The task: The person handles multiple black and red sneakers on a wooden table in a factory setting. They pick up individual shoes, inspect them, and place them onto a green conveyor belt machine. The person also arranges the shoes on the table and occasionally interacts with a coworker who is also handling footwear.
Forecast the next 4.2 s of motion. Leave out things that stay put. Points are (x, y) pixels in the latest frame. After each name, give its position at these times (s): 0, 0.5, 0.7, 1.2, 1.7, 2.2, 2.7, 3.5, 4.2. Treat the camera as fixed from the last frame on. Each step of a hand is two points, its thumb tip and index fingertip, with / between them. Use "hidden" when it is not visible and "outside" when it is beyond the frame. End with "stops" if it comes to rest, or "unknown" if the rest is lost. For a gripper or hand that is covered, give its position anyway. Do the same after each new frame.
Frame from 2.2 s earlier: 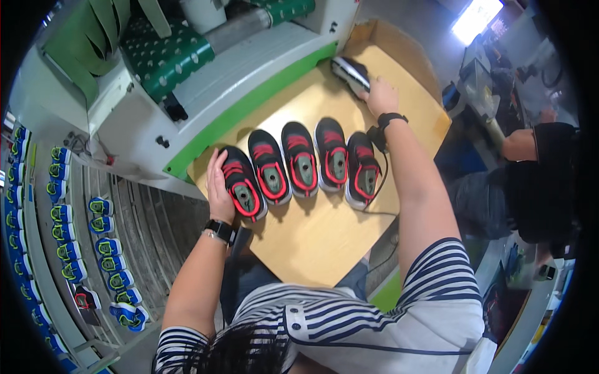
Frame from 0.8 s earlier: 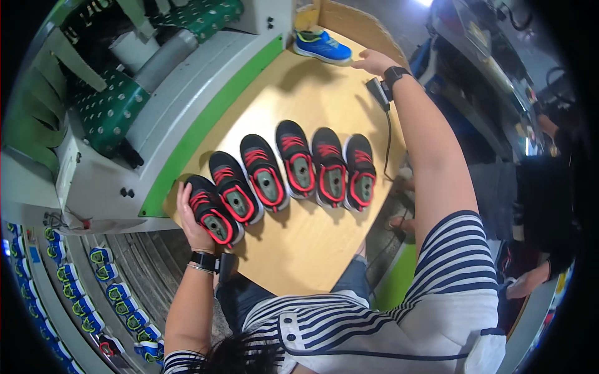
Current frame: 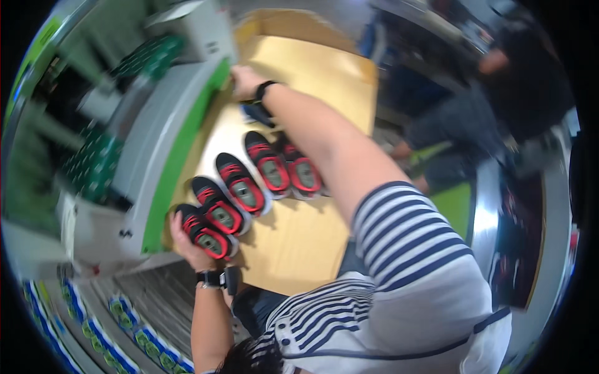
blue sneaker with lime trim: (253, 108) (255, 231) (274, 251) (274, 245) (267, 242) (271, 247) stops
left hand: (184, 230)/(179, 215) (171, 221)/(170, 204) (171, 216)/(170, 199) (173, 217)/(173, 203) (176, 222)/(177, 207) stops
right hand: (233, 89)/(234, 79) (277, 257)/(270, 250) (283, 277)/(272, 269) (280, 268)/(269, 262) (273, 265)/(264, 260) stops

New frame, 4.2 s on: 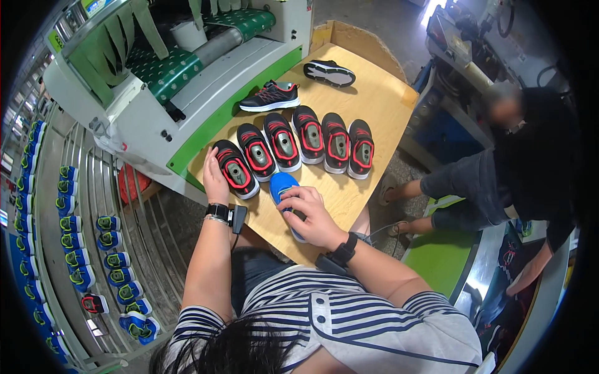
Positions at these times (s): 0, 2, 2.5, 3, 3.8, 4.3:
black and red sneaker: (360, 149) (360, 149) (359, 142) outside (206, 10) (206, 10)
black and red sneaker: (329, 73) (290, 106) (150, 57) (157, 45) stops
black and red sneaker: hidden hidden hidden (297, 66) (297, 66) (380, 84)
left hand: (211, 158)/(216, 148) (298, 128)/(277, 83) (167, 52)/(136, 57) (268, 165)/(254, 139) (271, 166)/(259, 141) (274, 157)/(259, 133)
right hand: (288, 216)/(281, 209) (324, 108)/(294, 72) (346, 168)/(371, 144) (306, 16)/outside (320, 72)/(309, 52) (389, 89)/(402, 75)

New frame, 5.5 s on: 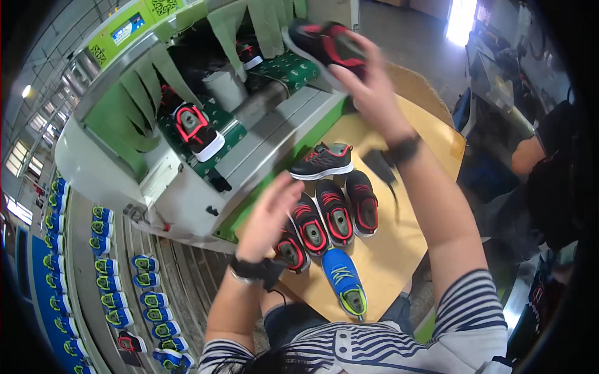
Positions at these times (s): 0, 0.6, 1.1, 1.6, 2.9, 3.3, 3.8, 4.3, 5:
black and red sneaker: (329, 50) (268, 49) (268, 49) (268, 49) (268, 49) (268, 49) hidden hidden hidden
black and red sneaker: hidden (380, 112) (395, 126) (391, 200) stops
black and red sneaker: hidden hidden hidden hidden (384, 135) (384, 135) (384, 135) (384, 135) (357, 160)
left hand: (286, 201)/(290, 177) (331, 245)/(327, 221) (329, 243)/(326, 219) (331, 236)/(325, 216) unknown
right hand: (336, 75)/(348, 41) (372, 129)/(379, 112) (391, 128)/(403, 113) (388, 217)/(400, 189) (375, 266)/(381, 248) (376, 269)/(381, 252) (374, 267)/(379, 249) (394, 164)/(405, 135) (361, 230)/(378, 168)

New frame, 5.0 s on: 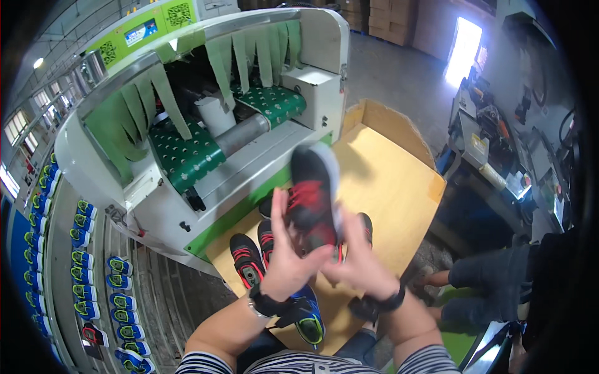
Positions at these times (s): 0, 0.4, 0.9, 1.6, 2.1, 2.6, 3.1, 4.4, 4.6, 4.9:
black and red sneaker: (361, 230) (355, 240) (283, 83) (251, 92) (251, 92) (251, 92) (251, 92) hidden hidden hidden
black and red sneaker: (314, 196) (174, 139) (169, 139) (169, 139) (169, 139) (169, 139) (169, 139) hidden hidden hidden
black and red sneaker: hidden hidden hidden hidden hidden (519, 136) (519, 136) (382, 203) (381, 203) (338, 213)
left hand: (318, 237)/(274, 197) (190, 135)/(157, 130) (282, 262)/(272, 238) (288, 254)/(279, 234) (284, 253)/(275, 234) (282, 251)/(272, 232) (282, 251)/(272, 233) (280, 252)/(271, 235) (283, 254)/(273, 237) (314, 241)/(284, 202)
right hand: (316, 262)/(339, 206) (345, 262)/(365, 235) (286, 97)/(296, 75) (362, 276)/(371, 259) (341, 281)/(351, 260) (340, 281)/(350, 261) (342, 282)/(352, 265) (389, 204)/(410, 189) (378, 211)/(394, 203) (337, 230)/(357, 206)

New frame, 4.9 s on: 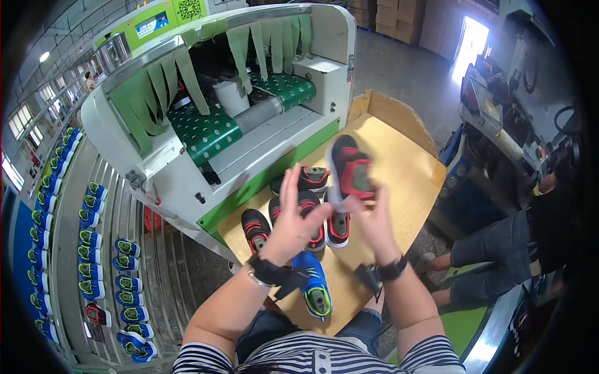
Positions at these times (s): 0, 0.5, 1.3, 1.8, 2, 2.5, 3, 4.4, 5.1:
black and red sneaker: (338, 224) (341, 214) (258, 72) (258, 72) (258, 72) hidden hidden hidden hidden
black and red sneaker: (349, 172) (204, 116) (191, 110) (191, 110) (191, 110) hidden hidden hidden hidden
black and red sneaker: hidden hidden (457, 172) (457, 172) (347, 202) (346, 215) (341, 222) stops
left hand: (326, 206)/(298, 171) (220, 126)/(194, 112) (307, 245)/(300, 220) (304, 242)/(297, 217) (301, 242)/(294, 218) (298, 238)/(294, 214) (299, 231)/(295, 208) (298, 238)/(293, 214) (299, 243)/(294, 217)
right hand: (347, 201)/(365, 179) (340, 227)/(357, 196) (296, 136)/(289, 120) (346, 263)/(353, 237) (344, 205)/(362, 186) (333, 230)/(335, 206) (335, 289)/(353, 245) (344, 303)/(365, 259) (388, 256)/(382, 274)

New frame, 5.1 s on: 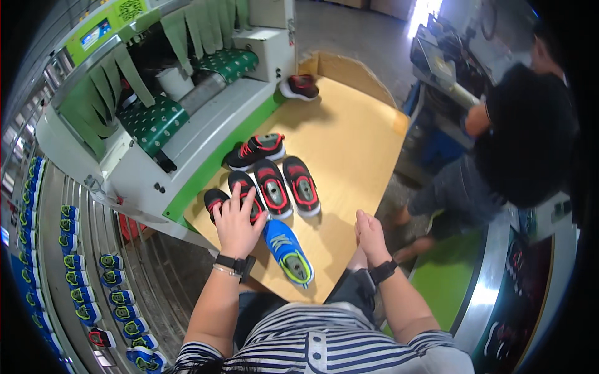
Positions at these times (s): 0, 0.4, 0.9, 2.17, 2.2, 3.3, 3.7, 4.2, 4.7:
black and red sneaker: (256, 151) (256, 151) (256, 151) (256, 151) (256, 151) (256, 151) (256, 151) (256, 151) (261, 134)
black and red sneaker: (299, 88) (299, 88) (298, 117) (322, 178) (321, 179) (324, 177) stops
right hand: (358, 212)/(357, 231) (319, 129)/(330, 110) (318, 146)/(323, 125) (325, 185)/(337, 162) (326, 185)/(338, 162) (323, 186)/(336, 162) (323, 187)/(336, 163) (296, 117)/(300, 96) (285, 142)/(277, 122)

